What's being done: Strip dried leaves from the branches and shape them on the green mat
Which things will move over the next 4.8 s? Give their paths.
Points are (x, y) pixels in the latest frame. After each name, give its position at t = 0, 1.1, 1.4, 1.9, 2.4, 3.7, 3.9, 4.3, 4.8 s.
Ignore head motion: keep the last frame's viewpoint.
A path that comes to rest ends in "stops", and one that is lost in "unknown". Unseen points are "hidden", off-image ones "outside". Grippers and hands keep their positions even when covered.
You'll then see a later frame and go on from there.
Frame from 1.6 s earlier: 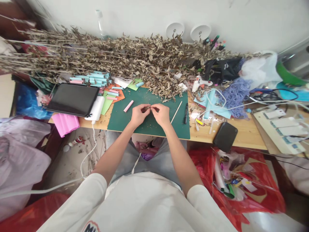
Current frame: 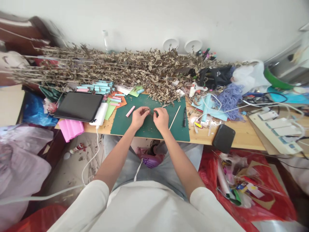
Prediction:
small wad of dried leaves: (147, 110) (150, 112) (149, 112) (151, 112) (151, 113) (151, 115) (152, 113) (151, 111) (153, 113)

